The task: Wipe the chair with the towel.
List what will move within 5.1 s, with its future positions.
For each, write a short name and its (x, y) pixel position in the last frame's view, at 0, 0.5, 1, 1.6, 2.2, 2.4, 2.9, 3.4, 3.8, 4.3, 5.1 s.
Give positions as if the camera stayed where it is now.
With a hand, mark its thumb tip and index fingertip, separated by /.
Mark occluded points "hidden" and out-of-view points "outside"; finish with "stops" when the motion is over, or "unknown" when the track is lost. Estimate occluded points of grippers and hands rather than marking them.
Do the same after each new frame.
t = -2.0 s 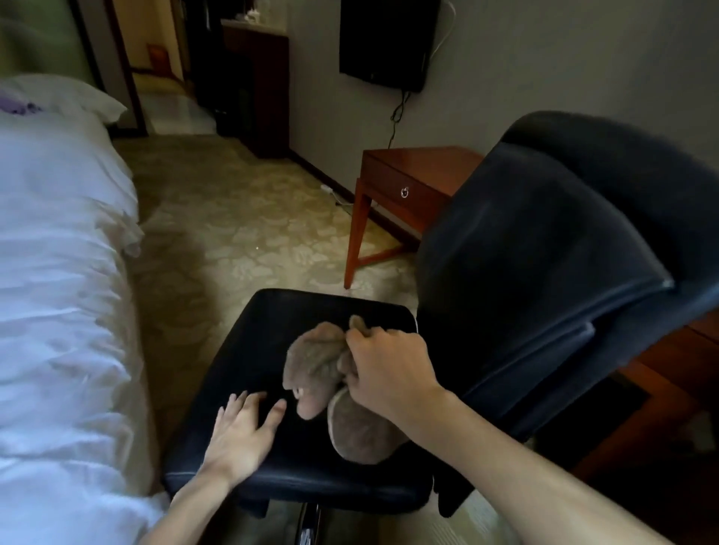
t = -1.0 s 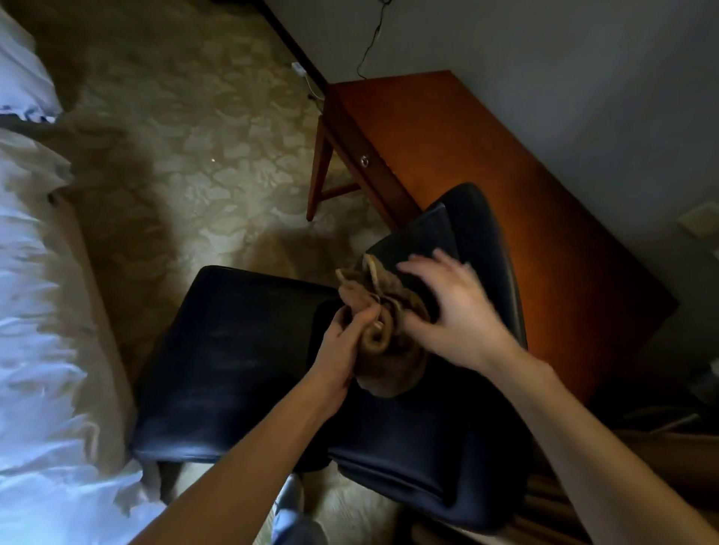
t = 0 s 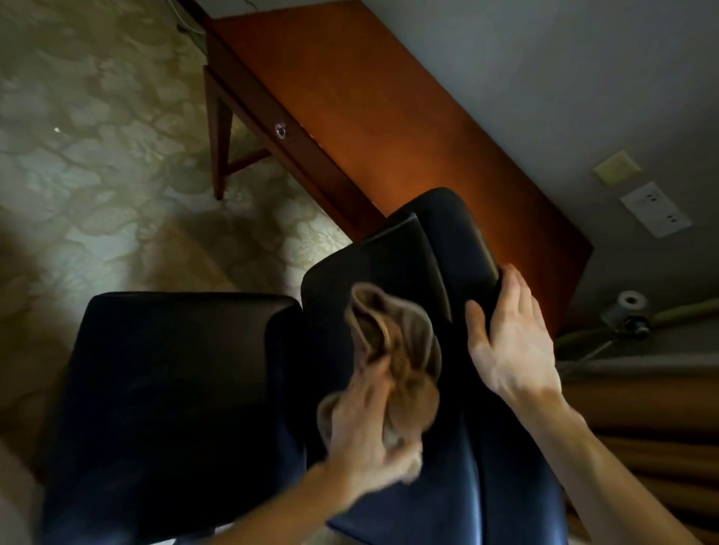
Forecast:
brown towel: (391, 365) (344, 271) (341, 330) (321, 391) (293, 433) (301, 403) (318, 393) (222, 521) outside outside outside
black leather office chair: (331, 393) (335, 399) (335, 415) (346, 389) (337, 420) (340, 427) (334, 435) (311, 492) (304, 511) (250, 527) (211, 418)
left hand: (421, 441)/(396, 362) (366, 282)/(337, 253) (363, 359)/(344, 322) (338, 421)/(321, 381) (302, 440)/(304, 411) (315, 391)/(314, 377) (327, 381)/(326, 382) (227, 543)/(238, 530) outside/(176, 522) outside outside
right hand: (472, 300)/(508, 265) (457, 319)/(509, 263) (351, 267)/(373, 256) (349, 261)/(366, 270) (361, 287)/(365, 289) (368, 296)/(373, 303) (379, 331)/(385, 336) (383, 375)/(405, 387) (365, 381)/(403, 375) (290, 467)/(311, 444) (106, 418)/(118, 395)

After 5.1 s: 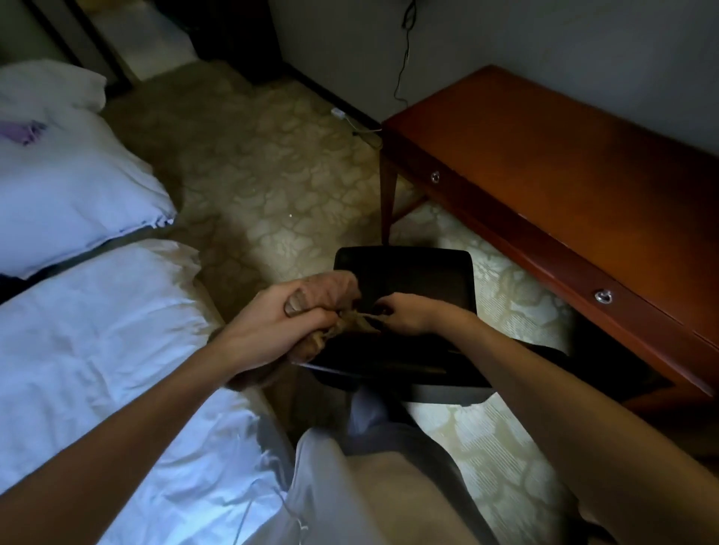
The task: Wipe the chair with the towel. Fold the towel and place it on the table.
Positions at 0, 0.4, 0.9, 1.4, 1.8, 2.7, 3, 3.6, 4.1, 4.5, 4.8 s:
brown towel: (315, 315) (344, 224) (322, 238) (270, 180) (292, 143) (414, 84) (445, 74) (423, 54) (306, 56) (278, 54) (289, 42)
black leather office chair: (416, 343) (410, 323) (400, 344) (371, 305) (382, 286) (438, 243) (458, 235) (468, 233) stops
left hand: (333, 314)/(340, 299) (342, 212)/(338, 206) (330, 237)/(313, 219) (282, 167)/(271, 164) (298, 127)/(287, 129) (425, 70)/(412, 72) (458, 60)/(444, 61) (425, 15)/(425, 31) (303, 14)/(327, 33) (267, 26)/(282, 27) (271, 22)/(284, 30)
right hand: (372, 320)/(371, 317) (439, 272)/(430, 262) (457, 290)/(449, 290) (275, 295)/(306, 255) (321, 262)/(339, 226) (446, 175)/(461, 164) (475, 156)/(491, 156) (449, 140)/(492, 135) (308, 44)/(327, 66) (300, 37)/(297, 50) (316, 20)/(312, 28)

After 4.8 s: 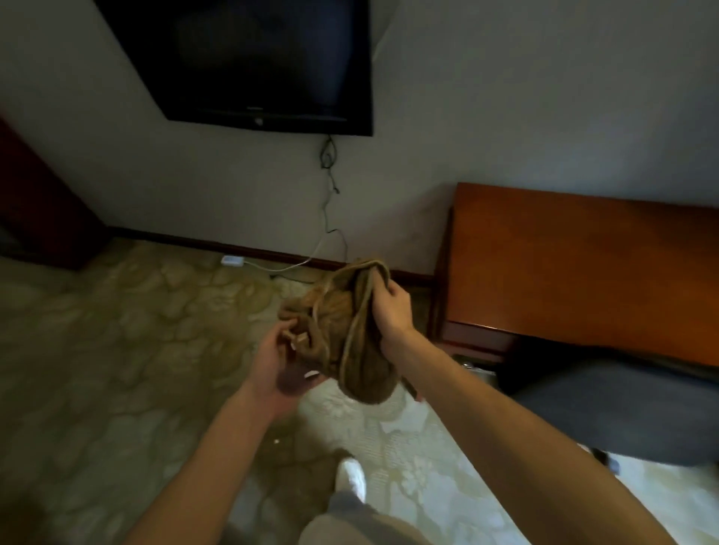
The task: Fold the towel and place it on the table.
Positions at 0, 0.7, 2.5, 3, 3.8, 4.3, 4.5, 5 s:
brown towel: (343, 331) (330, 217) (485, 110) (534, 133) (526, 144) (577, 132) (565, 144) (554, 146)
left hand: (300, 320)/(323, 316) (275, 225)/(295, 236) (589, 20)/(584, 43) (554, 84)/(553, 128) (563, 105)/(550, 109) (604, 73)/(592, 86) (612, 68)/(603, 79) (585, 94)/(598, 93)
right hand: (368, 271)/(357, 280) (387, 165)/(356, 182) (479, 120)/(477, 111) (569, 121)/(554, 123) (625, 98)/(617, 112) (652, 110)/(651, 112) (634, 127)/(666, 143) (630, 169)/(645, 164)

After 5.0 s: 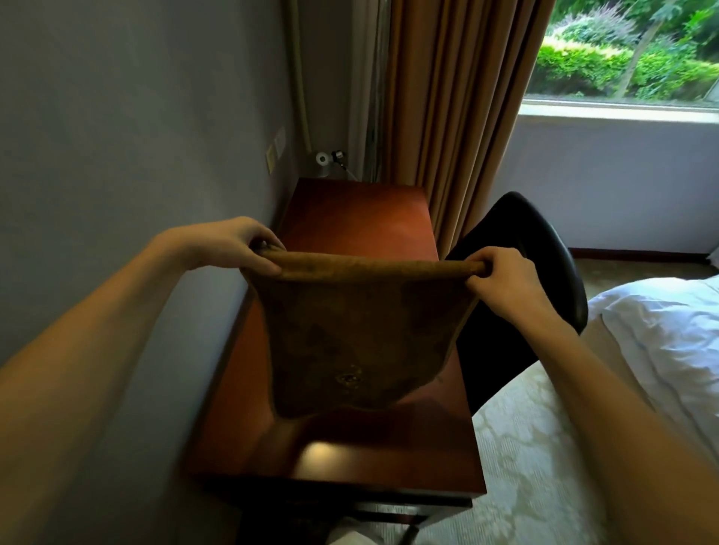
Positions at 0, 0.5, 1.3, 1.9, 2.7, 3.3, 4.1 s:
brown towel: (359, 328) (371, 218) (359, 440) (356, 427) (364, 320) (366, 383) (367, 383)
left hand: (281, 271)/(285, 260) (286, 164)/(287, 174) (286, 411)/(271, 412) (290, 391)/(281, 399) (291, 347)/(290, 348) (294, 337)/(297, 335) (311, 361)/(311, 357)
right hand: (473, 277)/(465, 264) (459, 187)/(465, 179) (451, 427)/(454, 429) (426, 384)/(422, 385) (443, 349)/(439, 351) (446, 364)/(442, 357) (416, 368)/(428, 367)

